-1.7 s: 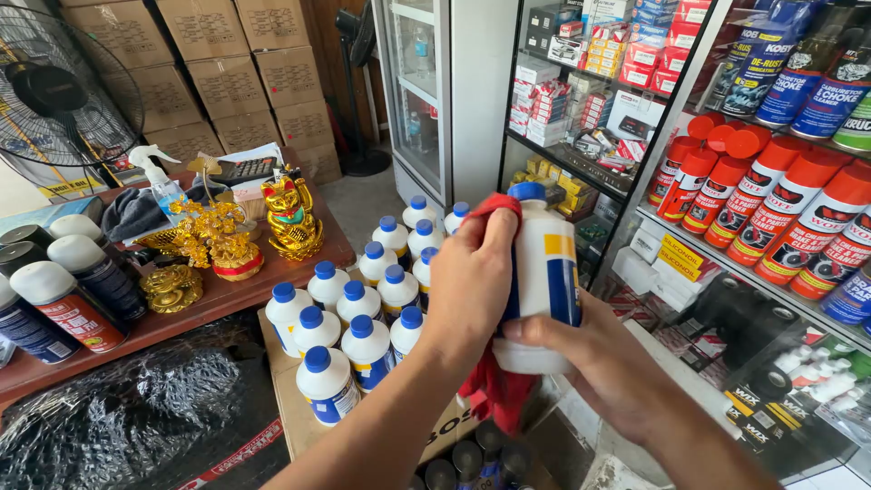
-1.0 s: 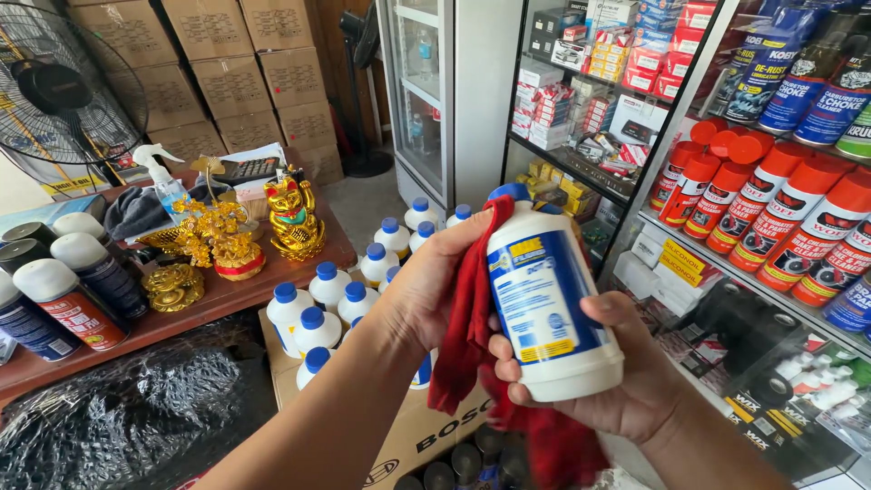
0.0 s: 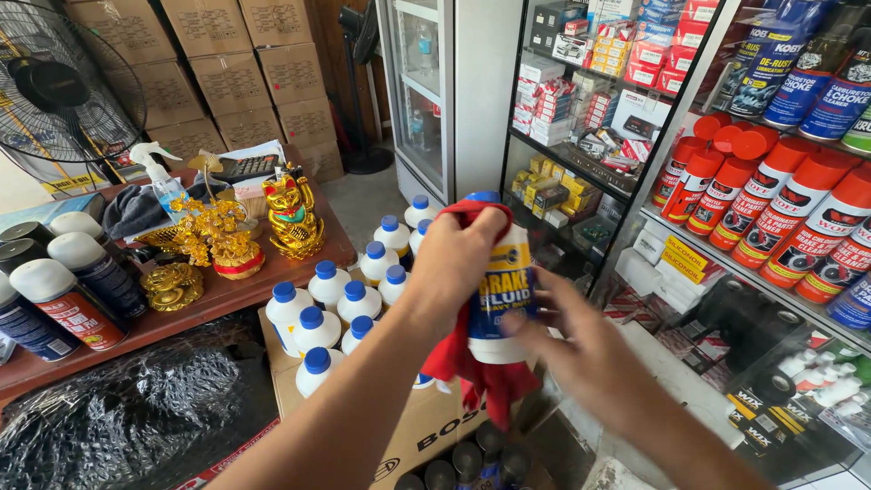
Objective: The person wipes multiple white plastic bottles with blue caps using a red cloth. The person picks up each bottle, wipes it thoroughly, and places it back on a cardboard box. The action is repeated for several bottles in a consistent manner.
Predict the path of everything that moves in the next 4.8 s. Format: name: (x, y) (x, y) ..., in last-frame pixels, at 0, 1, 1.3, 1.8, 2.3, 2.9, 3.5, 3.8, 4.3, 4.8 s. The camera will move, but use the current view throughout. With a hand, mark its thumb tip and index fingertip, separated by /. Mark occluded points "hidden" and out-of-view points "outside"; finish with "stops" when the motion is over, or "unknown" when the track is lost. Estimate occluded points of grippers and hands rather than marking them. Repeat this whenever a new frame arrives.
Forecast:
red cloth: (474, 354) (505, 253) (506, 227) (490, 307) (485, 293) (475, 320) (499, 292) (509, 305) (497, 289) (476, 293)
white bottle with blue cap: (498, 286) (549, 262) (566, 280) (551, 298) (541, 295) (561, 281) (555, 277) (546, 287) (551, 256) (542, 285)
left hand: (502, 210)/(508, 232) (549, 277)/(544, 255) (553, 258)/(558, 235) (523, 217)/(506, 226) (505, 179)/(485, 208) (466, 195)/(477, 202) (535, 209)/(544, 232) (533, 205)/(528, 221) (479, 189)/(541, 194) (526, 186)/(561, 211)
right hand: (514, 324)/(520, 283) (542, 309)/(585, 294) (528, 317)/(581, 283) (517, 338)/(545, 284) (522, 316)/(527, 315) (547, 306)/(544, 293) (514, 315)/(565, 290) (508, 315)/(540, 297) (601, 233)/(508, 283) (561, 271)/(516, 307)

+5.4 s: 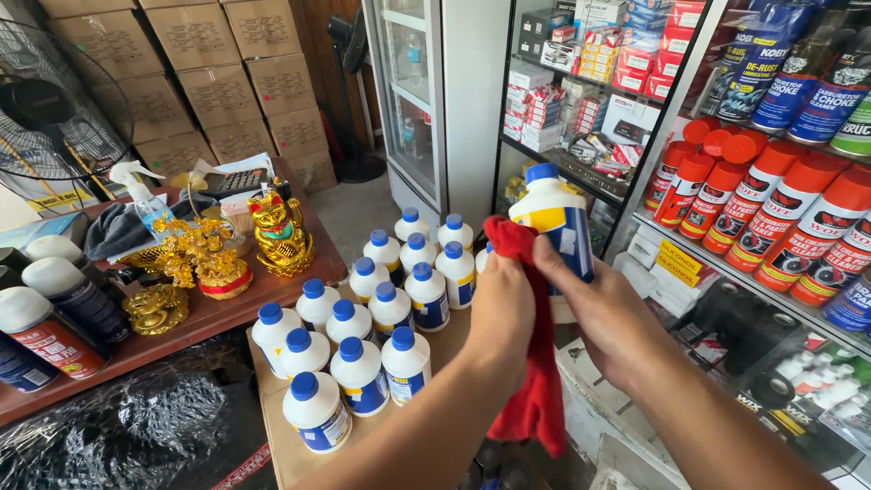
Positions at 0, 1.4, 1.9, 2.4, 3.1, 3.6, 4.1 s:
red cloth: (533, 340) (504, 396) (460, 399) (374, 381) (382, 379) (372, 383) (340, 302)
white bottle with blue cap: (555, 242) (541, 277) (489, 297) (436, 294) (441, 318) (426, 327) (426, 327)
white bottle with blue cap: (391, 312) (391, 312) (391, 312) (391, 312) (391, 312) (391, 312) (401, 281)
left hand: (505, 242)/(534, 255) (487, 260)/(496, 290) (453, 281)/(458, 317) (369, 289)/(360, 308) (407, 298)/(401, 280) (395, 297)/(391, 274) (383, 215)/(383, 190)
right hand: (541, 241)/(529, 258) (517, 307)/(525, 263) (474, 325)/(482, 283) (437, 311)/(462, 273) (442, 347)/(467, 302) (449, 310)/(469, 272) (370, 307)/(385, 239)

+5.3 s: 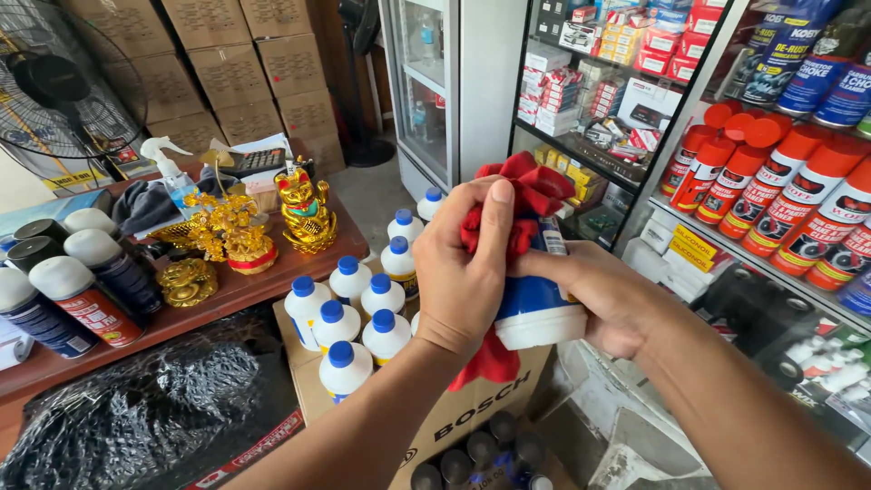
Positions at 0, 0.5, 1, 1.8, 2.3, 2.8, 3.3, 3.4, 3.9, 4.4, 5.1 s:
red cloth: (514, 225) (494, 348) (493, 334) (528, 252) (467, 286) (488, 299) (504, 335) (503, 343) (471, 367) (585, 240) (493, 346)
white bottle with blue cap: (536, 279) (558, 267) (542, 277) (550, 270) (531, 287) (523, 298) (544, 284) (540, 293) (518, 286) (611, 248) (536, 253)
left hand: (501, 190)/(504, 190) (515, 186)/(524, 213) (540, 187)/(569, 215) (559, 219)/(552, 218) (429, 153)/(479, 193) (475, 152)/(479, 194) (504, 184)/(535, 215) (532, 197)/(562, 230) (454, 192)/(488, 216) (613, 277)/(611, 239) (515, 154)/(546, 194)
right hand: (515, 264)/(499, 269) (526, 280)/(521, 255) (551, 258)/(525, 297) (514, 309)/(532, 283) (499, 349)/(563, 278) (484, 329)/(523, 304) (509, 323)/(536, 285) (509, 331)/(518, 299) (506, 286)/(496, 297) (609, 200)/(547, 216) (580, 224)/(539, 264)

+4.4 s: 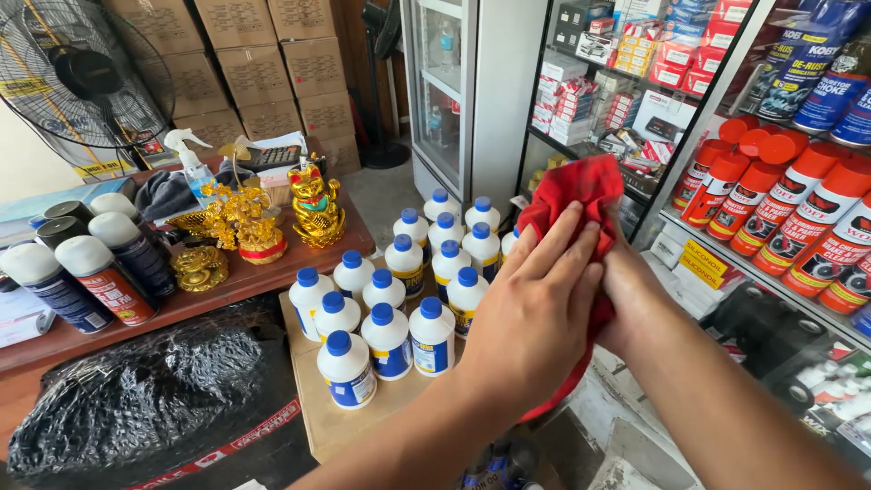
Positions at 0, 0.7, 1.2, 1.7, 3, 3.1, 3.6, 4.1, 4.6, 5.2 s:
red cloth: (574, 238) (485, 341) (530, 313) (535, 368) (379, 353) (368, 344) (351, 325) (337, 309) (340, 335) (321, 233)
white bottle with blue cap: (606, 252) (533, 254) (584, 245) (548, 205) (419, 200) (421, 197) (420, 246) (419, 266) (423, 280) (423, 280)
white bottle with blue cap: (406, 265) (406, 265) (406, 265) (406, 265) (406, 265) (406, 265) (406, 265) (406, 265) (411, 256) (418, 212)
left hand: (598, 274)/(600, 238) (513, 157)/(543, 197) (547, 155)/(544, 199) (488, 216)/(538, 223) (368, 236)/(380, 258) (351, 225)/(368, 245) (337, 224)/(349, 239) (325, 198)/(325, 214) (322, 225)/(314, 245) (293, 117)/(306, 119)
right hand: (604, 205)/(545, 218) (574, 226)/(535, 265) (562, 200)/(548, 206) (533, 183)/(555, 162) (421, 201)/(432, 173) (416, 198)/(434, 169) (412, 255)/(438, 214) (428, 285)/(424, 242) (418, 251)/(425, 222) (413, 202)/(416, 183)

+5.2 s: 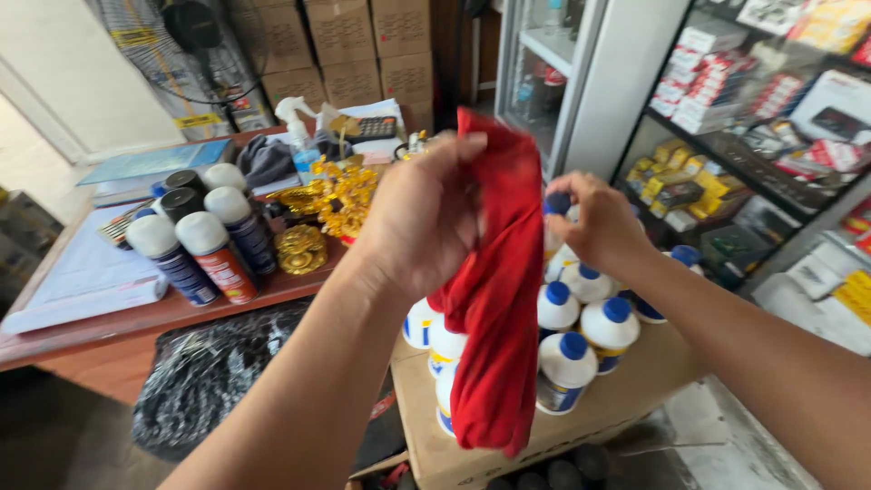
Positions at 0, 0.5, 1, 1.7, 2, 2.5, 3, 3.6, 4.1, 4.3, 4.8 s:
red cloth: (497, 286) (648, 276) (736, 357) outside (843, 441) (663, 368) (824, 458) (721, 433) (707, 408) (813, 433) (689, 436)
white bottle with blue cap: (558, 231) (705, 220) (837, 303) outside outside (832, 381) outside (835, 362) (811, 334) (812, 339) (803, 418)
left hand: (477, 127)/(498, 131) (741, 160)/(662, 99) (870, 199)/(751, 208) outside outside (738, 228)/(690, 233) outside (854, 189)/(848, 242) (761, 254)/(720, 273) outside/(870, 238) outside
right hand: (552, 218)/(557, 193) (715, 155)/(701, 108) outside/(847, 177) outside/(790, 366) outside/(781, 389) (803, 452)/(844, 405) outside/(789, 372) (861, 346)/(742, 355) (841, 297)/(734, 341) (840, 296)/(735, 343) (782, 436)/(721, 388)

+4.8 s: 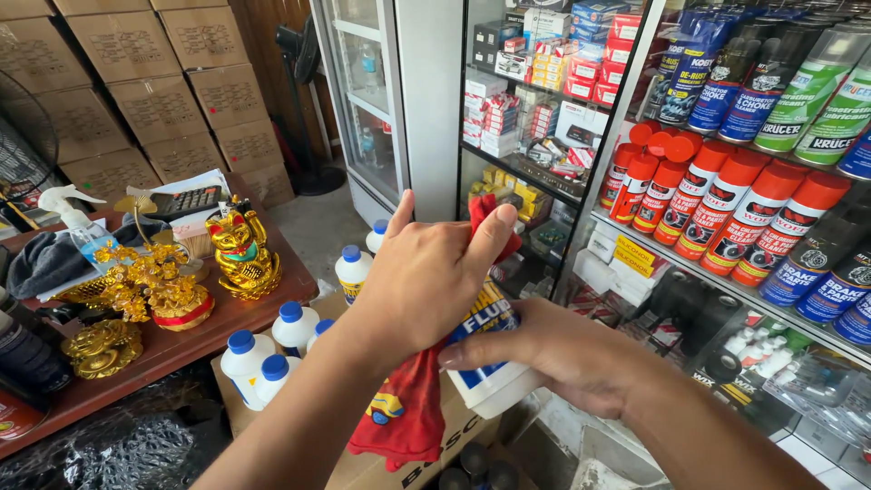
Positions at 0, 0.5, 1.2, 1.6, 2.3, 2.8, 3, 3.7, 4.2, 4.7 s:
red cloth: (412, 381) (439, 218) (477, 239) (420, 409) (419, 417) (333, 371) (311, 465) (285, 456) outside outside
white bottle with blue cap: (487, 340) (494, 261) (460, 330) (422, 290) (418, 282) (384, 319) (374, 325) (285, 339) (206, 383) (116, 417)
left hand: (485, 245)/(510, 214) (412, 198)/(437, 233) (404, 184)/(473, 219) (423, 169)/(440, 191) (347, 186)/(377, 246) (329, 252)/(324, 237) (321, 249)/(338, 245) (129, 312)/(206, 286) (40, 289)/(199, 280) outside/(35, 360)
right hand: (459, 356)/(449, 338) (491, 259)/(462, 255) (509, 303)/(406, 364) (412, 337)/(403, 297) (396, 285)/(387, 298) (363, 288)/(358, 314) (336, 383)/(340, 341) (308, 278)/(222, 386) (239, 310)/(136, 456) (104, 406)/(113, 427)

